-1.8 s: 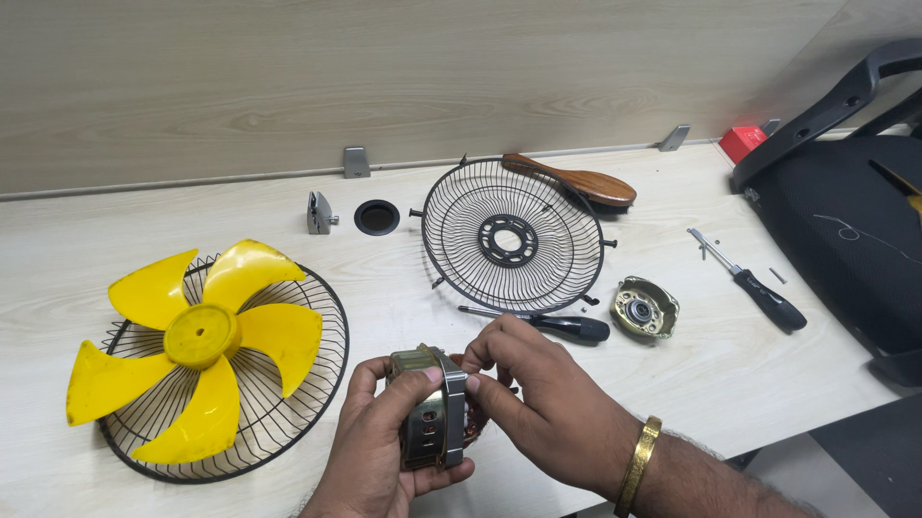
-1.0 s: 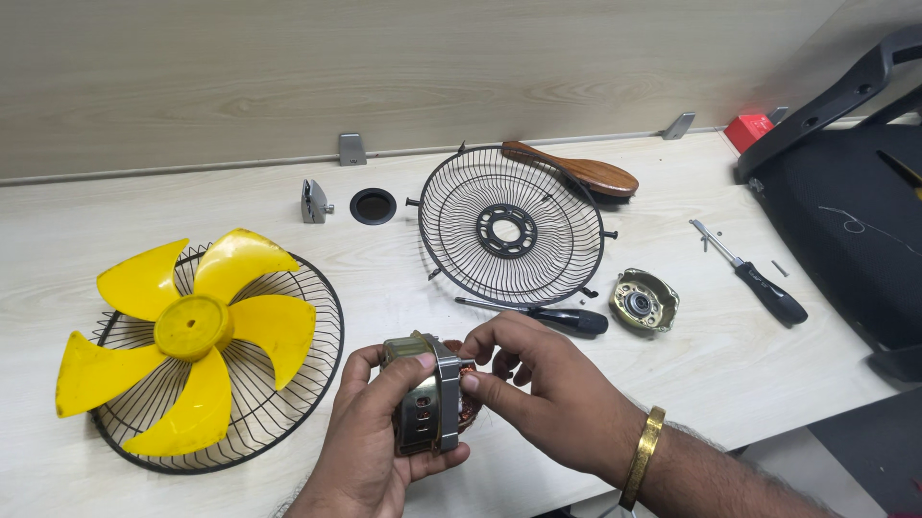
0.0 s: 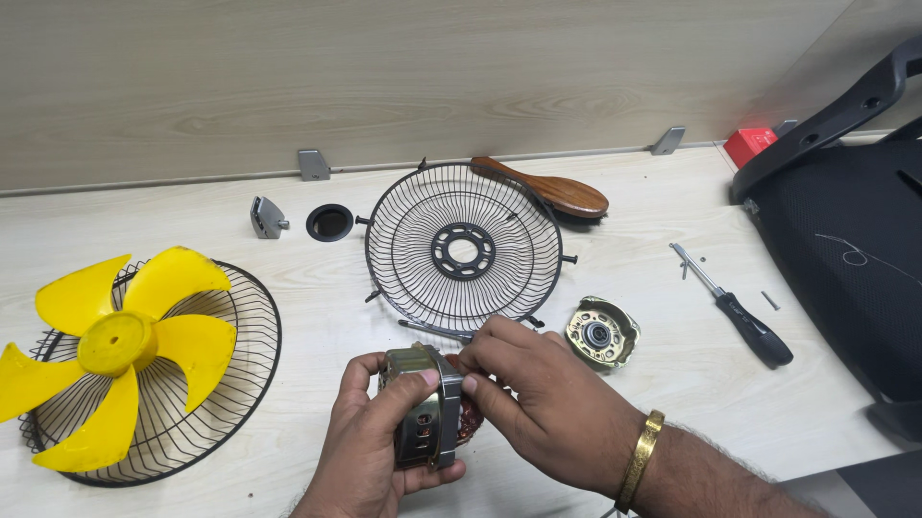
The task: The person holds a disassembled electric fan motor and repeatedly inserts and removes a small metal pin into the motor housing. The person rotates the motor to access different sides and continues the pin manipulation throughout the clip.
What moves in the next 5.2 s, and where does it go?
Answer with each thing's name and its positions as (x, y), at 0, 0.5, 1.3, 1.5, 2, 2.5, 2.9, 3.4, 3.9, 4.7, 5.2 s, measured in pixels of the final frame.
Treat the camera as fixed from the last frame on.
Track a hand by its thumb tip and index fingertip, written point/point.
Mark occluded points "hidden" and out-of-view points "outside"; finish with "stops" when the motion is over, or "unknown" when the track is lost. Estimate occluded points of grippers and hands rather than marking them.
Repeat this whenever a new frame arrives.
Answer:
fan motor with copper windings: (429, 410) (451, 408) (448, 402) (440, 398) (426, 411) (398, 451) (390, 468) (390, 464) (330, 469) (310, 461) (342, 463)
left hand: (433, 352)/(403, 363) (447, 358)/(429, 365) (450, 347)/(424, 356) (442, 345)/(417, 355) (421, 356)/(406, 370) (398, 402)/(380, 408) (389, 408)/(373, 429) (393, 411)/(372, 424) (318, 427)/(323, 434) (278, 436)/(324, 422) (335, 429)/(333, 431)
right hand: (472, 384)/(467, 380) (495, 386)/(493, 375) (490, 365)/(483, 374) (483, 362)/(477, 370) (465, 386)/(463, 381) (433, 418)/(440, 418) (420, 449)/(419, 432) (425, 433)/(427, 443) (493, 434)/(503, 397) (514, 483)/(494, 417) (666, 309)/(663, 282)

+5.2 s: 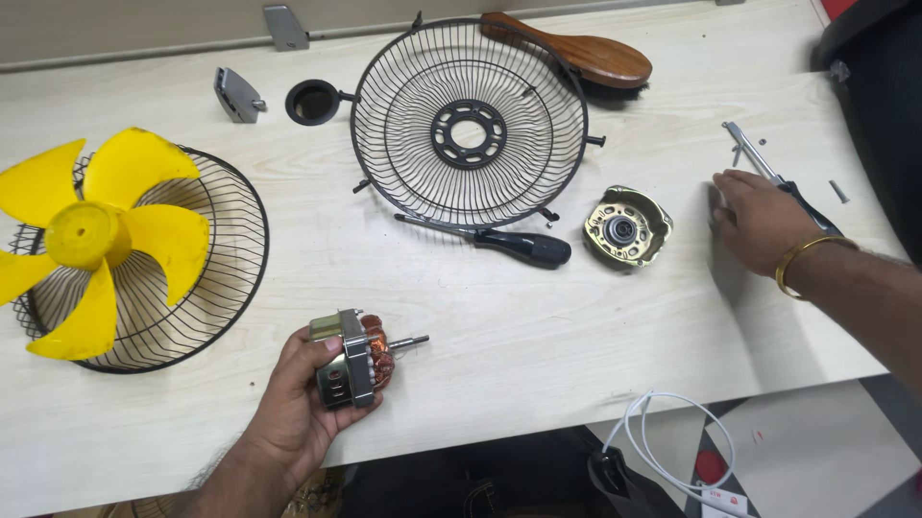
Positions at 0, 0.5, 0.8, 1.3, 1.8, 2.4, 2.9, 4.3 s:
fan motor with copper windings: (349, 360) (346, 361) (346, 358) (368, 324) (401, 112) (490, 84) (428, 19) (354, 60)
small metal bolt: (736, 155) (736, 155) (733, 168) (723, 220) (770, 44) outside outside (440, 97)
left hand: (337, 328)/(340, 329) (337, 320)/(350, 332) (334, 314)/(342, 330) (346, 289)/(358, 299) outside/(363, 59) (478, 152)/(384, 26) outside/(404, 4) (299, 37)/(366, 61)
right hand: (719, 211)/(721, 180) (713, 200)/(722, 195) (717, 203)/(723, 185) (716, 236)/(723, 237) (728, 91)/(699, 86) outside outside (487, 120)/(477, 109)

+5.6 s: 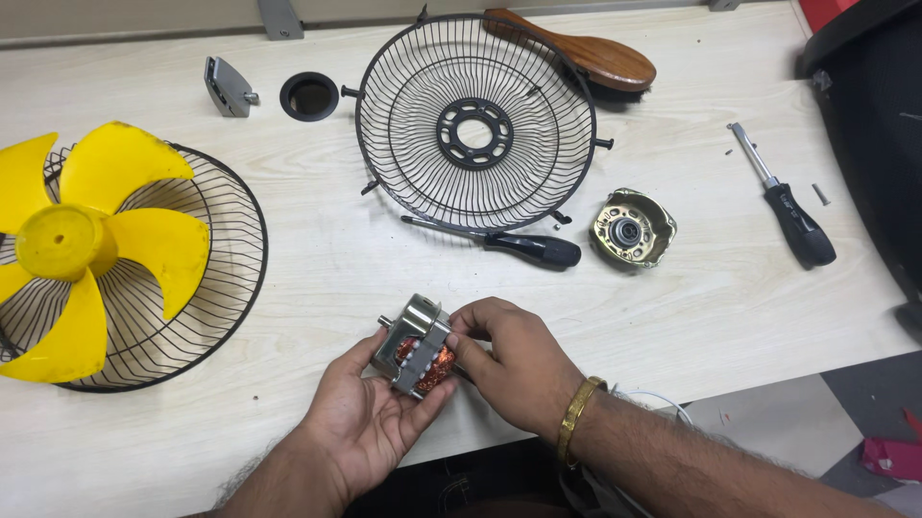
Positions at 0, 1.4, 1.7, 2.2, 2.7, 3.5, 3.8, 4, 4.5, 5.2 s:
fan motor with copper windings: (418, 350) (455, 331) (462, 326) (453, 318) (443, 306) (437, 312) (436, 306) (434, 311) (443, 307) (436, 300)
small metal bolt: (442, 325) (463, 293) hidden hidden hidden hidden hidden hidden hidden (617, 194)
left hand: (380, 332)/(438, 366) (493, 370)/(435, 287) (495, 367)/(447, 279) (480, 347)/(438, 278) (469, 327)/(414, 283) (464, 335)/(410, 287) (463, 332)/(413, 284) (464, 334)/(413, 278) (465, 337)/(416, 270) (458, 333)/(408, 273)
right hand: (456, 339)/(457, 340) (477, 303)/(477, 302) (485, 303)/(478, 303) (529, 278)/(510, 284) (573, 229)/(560, 232) (579, 246)/(567, 245) (598, 279)/(589, 264) (566, 358)/(567, 325) (580, 266)/(577, 252) (527, 281)/(515, 273)

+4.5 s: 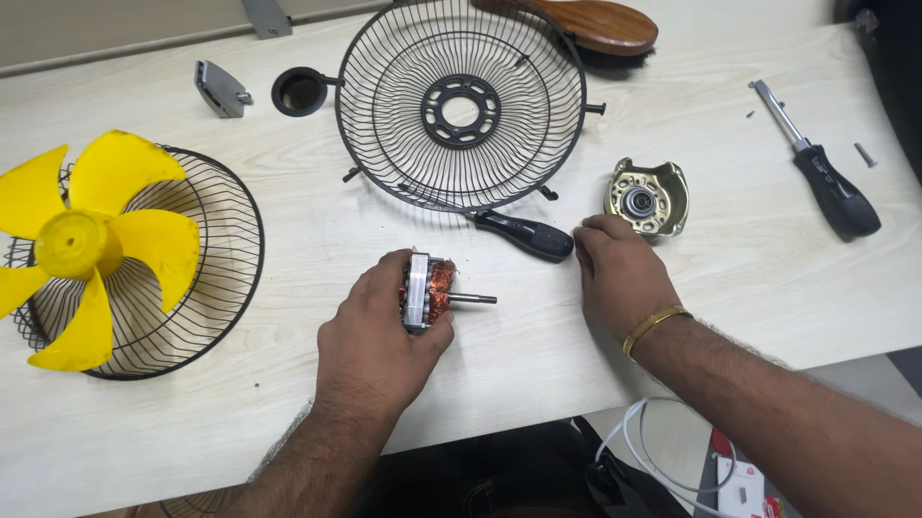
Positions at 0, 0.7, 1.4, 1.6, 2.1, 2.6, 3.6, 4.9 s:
fan motor with copper windings: (425, 292) (419, 285) (414, 284) (413, 283) (413, 285) (414, 284) (405, 272) (425, 277)
left hand: (445, 322)/(399, 255) (438, 319)/(392, 259) (435, 312)/(386, 256) (435, 312)/(382, 255) (435, 308)/(383, 254) (440, 309)/(387, 255) (431, 300)/(371, 242) (445, 307)/(398, 246)
right hand: (577, 248)/(575, 233) (507, 265)/(497, 257) (465, 268)/(457, 267) (460, 253)/(453, 255) (462, 268)/(463, 267) (442, 276)/(441, 272) (450, 257)/(453, 248) (445, 247)/(446, 245)

